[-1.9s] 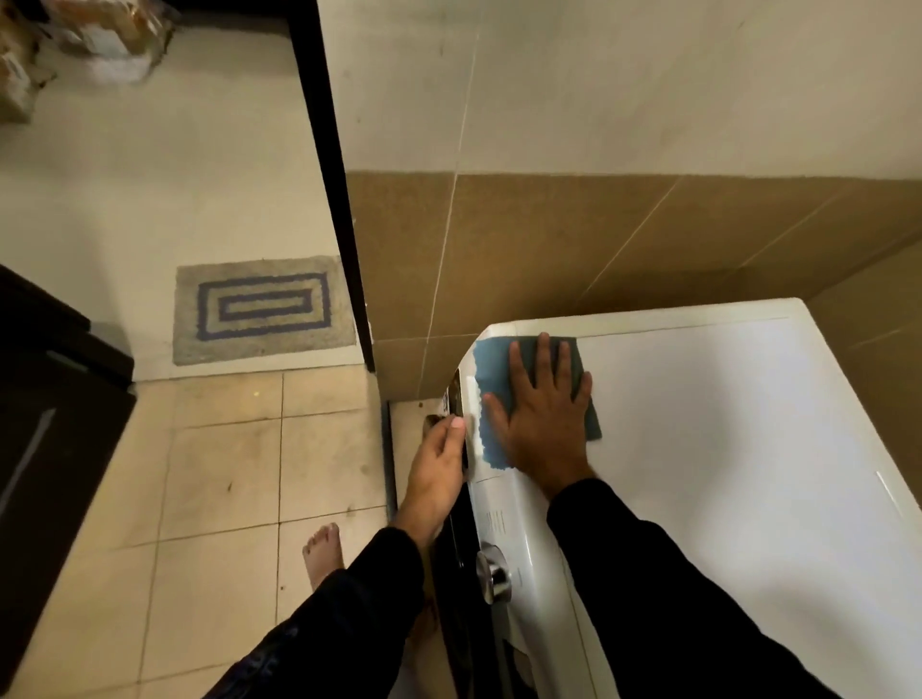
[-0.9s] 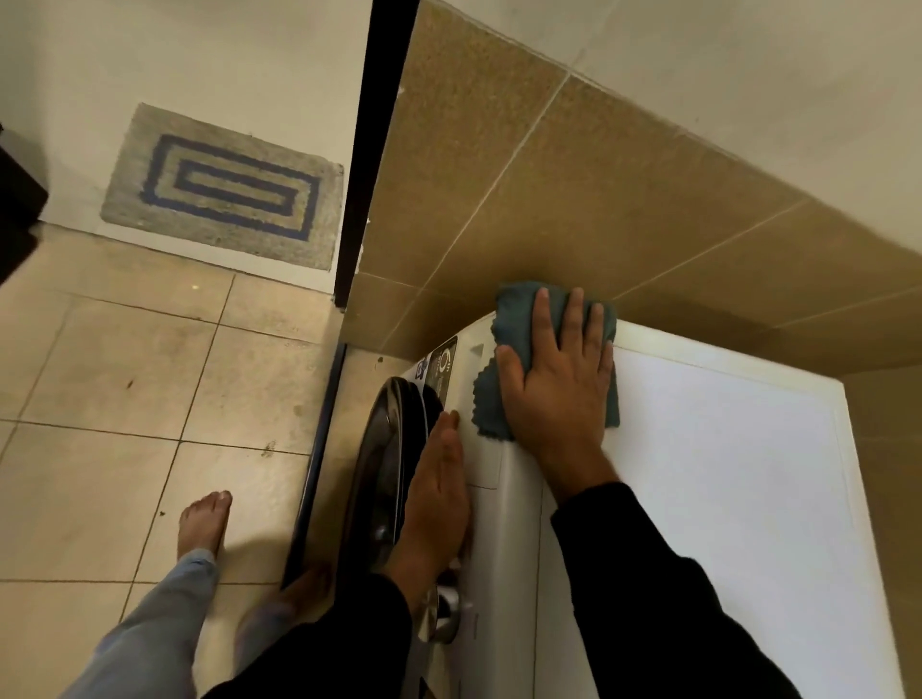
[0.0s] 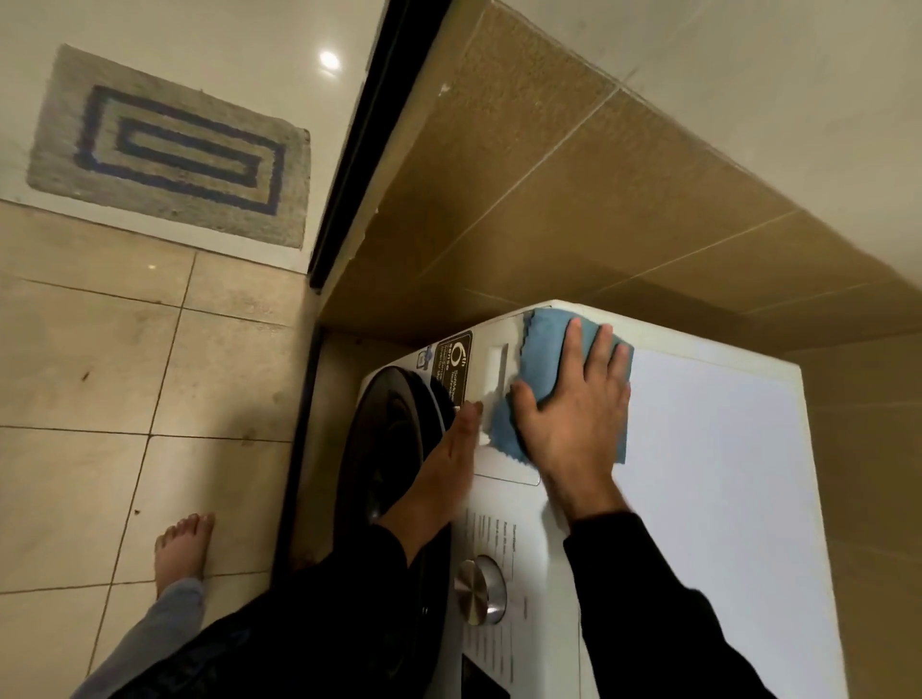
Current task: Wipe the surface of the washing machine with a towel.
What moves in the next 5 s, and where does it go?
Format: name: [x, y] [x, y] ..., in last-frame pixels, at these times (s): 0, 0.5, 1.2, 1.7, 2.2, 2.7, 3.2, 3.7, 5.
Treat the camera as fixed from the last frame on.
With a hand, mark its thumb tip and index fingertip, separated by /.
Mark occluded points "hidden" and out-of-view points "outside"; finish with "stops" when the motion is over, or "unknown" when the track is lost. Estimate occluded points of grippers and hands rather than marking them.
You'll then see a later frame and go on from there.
blue cleaning towel: [560, 383] [547, 433] [542, 373] [540, 332] [531, 330] [490, 363] [503, 410] [526, 449] [524, 390]
right hand: [517, 378]/[579, 325] [496, 444]/[558, 365] [492, 394]/[534, 316] [502, 341]/[520, 299] [485, 338]/[499, 298] [441, 401]/[447, 350] [446, 462]/[438, 415] [485, 466]/[484, 459] [478, 394]/[501, 363]

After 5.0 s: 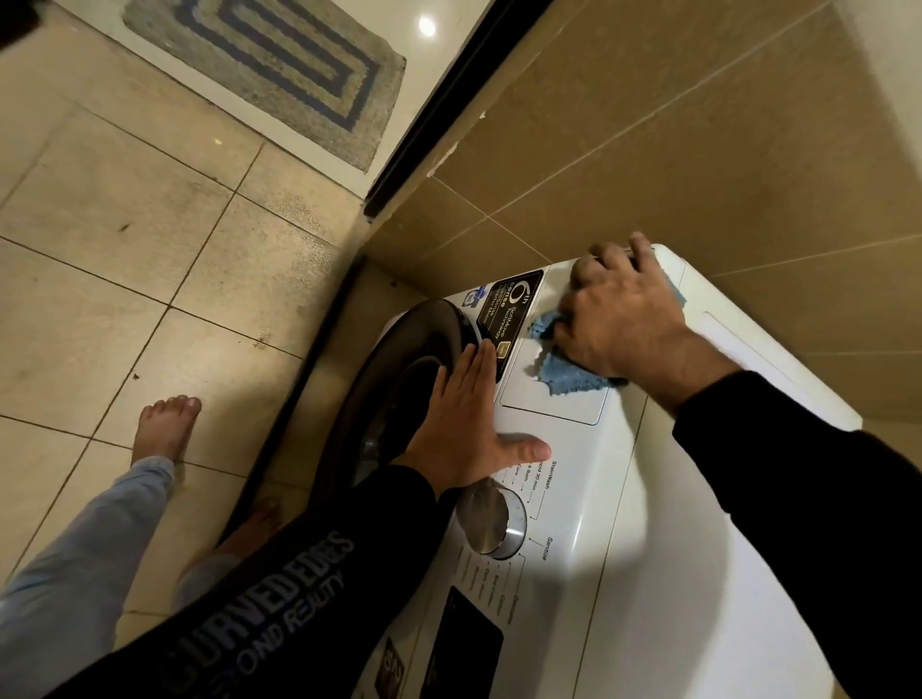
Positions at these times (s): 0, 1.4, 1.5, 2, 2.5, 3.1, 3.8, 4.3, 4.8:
blue cleaning towel: [594, 334] [553, 392] [551, 396] [557, 518] [644, 373] [626, 515] [545, 630] [520, 549] [510, 504]

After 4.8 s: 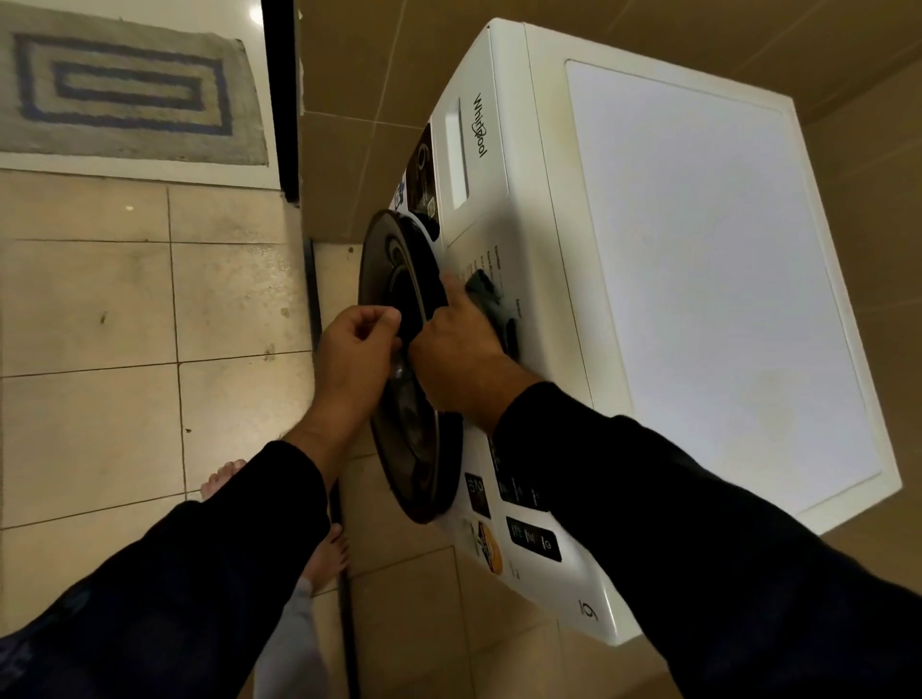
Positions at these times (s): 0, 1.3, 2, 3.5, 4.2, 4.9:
blue cleaning towel: [486, 306] [396, 247] [417, 444] [534, 381] [576, 321] [609, 406]
left hand: [390, 306]/[395, 307] [379, 235]/[412, 242] [376, 265]/[413, 288] [419, 329]/[444, 338] [473, 301]/[493, 317] [585, 411]/[575, 387]
right hand: [421, 371]/[444, 365] [371, 310]/[386, 243] [431, 465]/[436, 410] [529, 433]/[544, 341] [515, 338]/[611, 281] [544, 424]/[626, 365]

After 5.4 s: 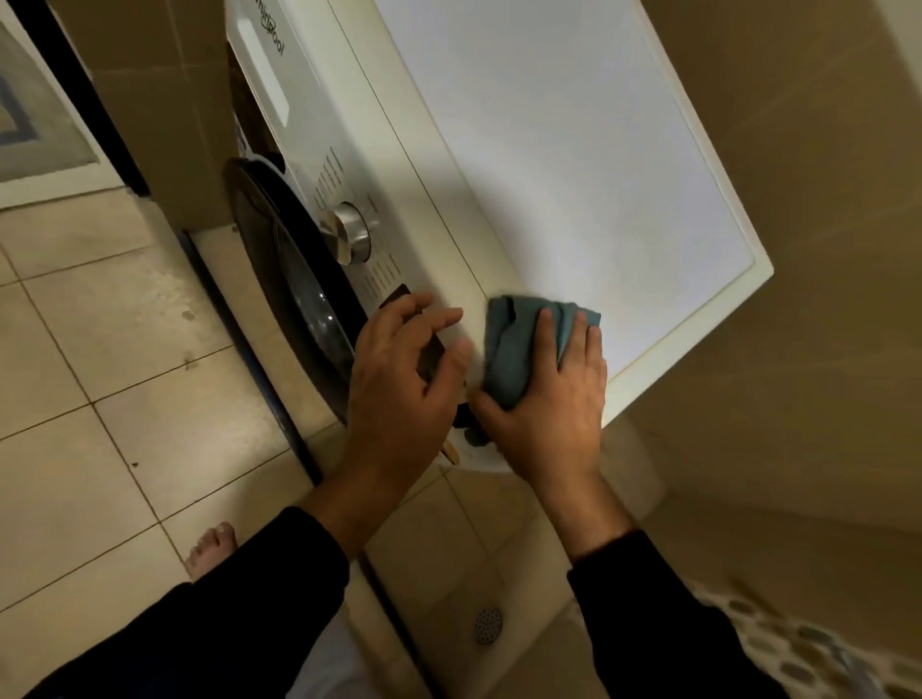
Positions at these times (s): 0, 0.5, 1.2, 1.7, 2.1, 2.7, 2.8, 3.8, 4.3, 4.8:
blue cleaning towel: [529, 352] [561, 436] [514, 418] [480, 443] [452, 425] [431, 384] [412, 363] [499, 398] [536, 400] [562, 365]
left hand: [461, 336]/[455, 310] [479, 412]/[474, 394] [414, 411]/[440, 432] [390, 411]/[421, 428] [351, 416]/[383, 430] [313, 387]/[347, 396] [317, 376]/[350, 384] [542, 217]/[538, 259] [544, 215]/[552, 236] [544, 311]/[537, 326]
right hand: [469, 383]/[552, 307] [505, 458]/[591, 407] [529, 450]/[491, 430] [487, 486]/[454, 435] [447, 475]/[424, 419] [417, 428]/[389, 375] [397, 405]/[371, 348] [493, 456]/[493, 373] [547, 443]/[516, 393] [558, 409]/[534, 343]

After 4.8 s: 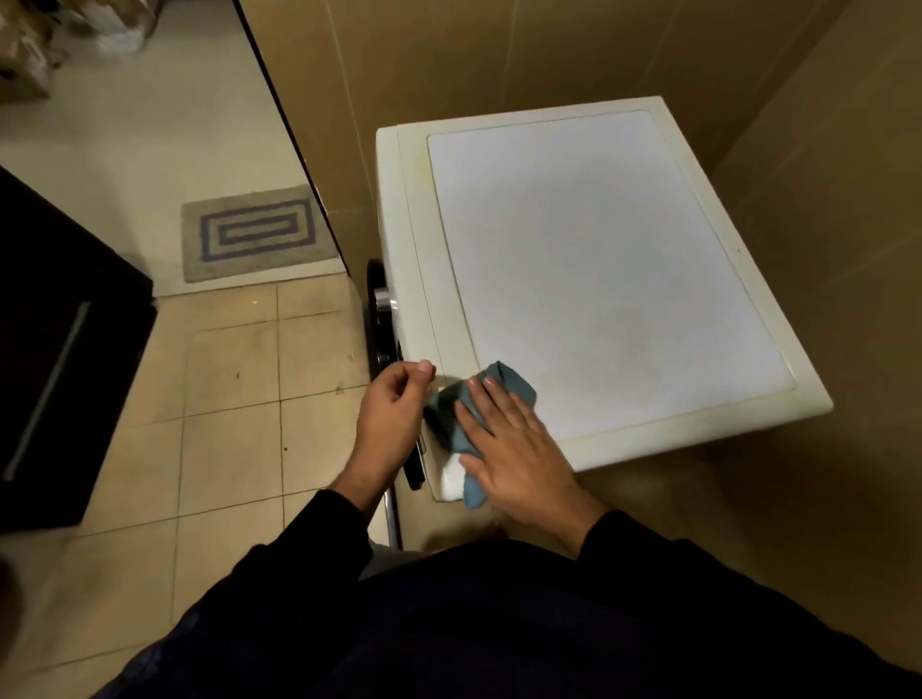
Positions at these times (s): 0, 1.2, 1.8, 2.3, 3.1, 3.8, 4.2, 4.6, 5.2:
blue cleaning towel: [480, 418] [479, 419] [541, 442] [555, 428] [665, 378] [698, 395] [731, 385] [751, 383] [794, 382]
left hand: [427, 360]/[438, 374] [437, 424]/[449, 430] [485, 419]/[484, 416] [491, 414]/[488, 414] [574, 397]/[566, 398] [689, 370]/[674, 375] [716, 366]/[699, 373] [769, 386]/[736, 376] [773, 373]/[733, 362]
right hand: [464, 450]/[462, 395] [462, 483]/[440, 426] [520, 480]/[508, 432] [525, 462]/[515, 413] [638, 392]/[646, 348] [679, 433]/[661, 384] [708, 410]/[705, 362] [724, 407]/[723, 359] [772, 391]/[773, 349]

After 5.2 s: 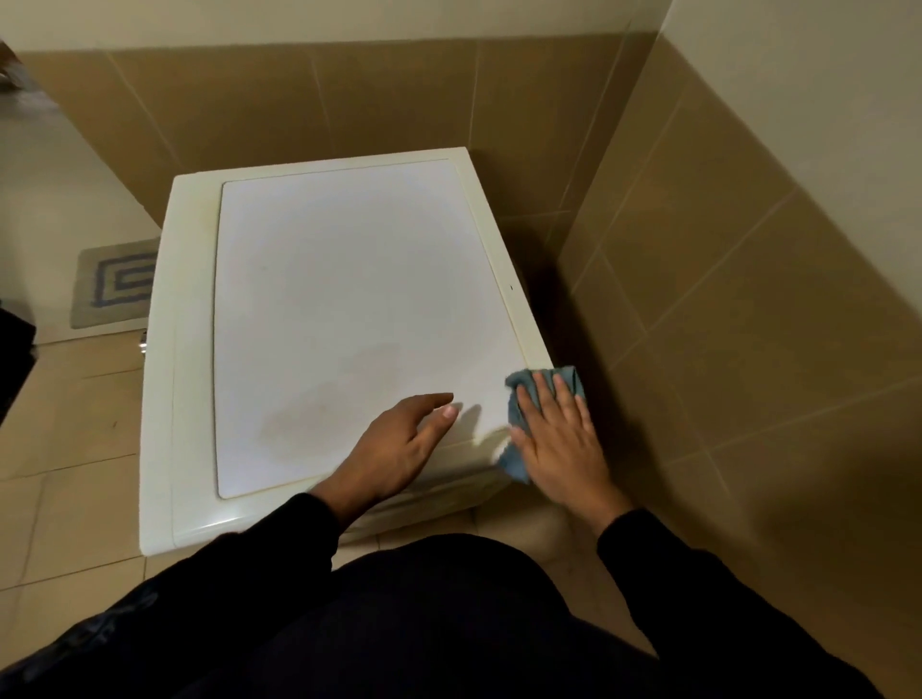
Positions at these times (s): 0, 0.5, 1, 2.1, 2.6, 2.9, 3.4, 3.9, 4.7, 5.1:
blue cleaning towel: [540, 412] [537, 392] [533, 389] [487, 374] [487, 360] [476, 359] [470, 366] [451, 354] [414, 308] [427, 324]
left hand: [450, 405]/[452, 394] [478, 431]/[469, 402] [486, 429]/[474, 398] [364, 377]/[362, 358] [338, 361]/[336, 351] [359, 360]/[356, 352] [348, 344]/[346, 337] [262, 330]/[254, 330] [226, 334]/[228, 336] [222, 338]/[221, 342]
right hand: [515, 423]/[527, 380] [517, 395]/[537, 356] [506, 399]/[522, 358] [458, 380]/[476, 346] [463, 374]/[476, 337] [448, 377]/[460, 337] [440, 388]/[456, 345] [420, 373]/[431, 334] [395, 282]/[421, 300] [408, 313]/[425, 277]

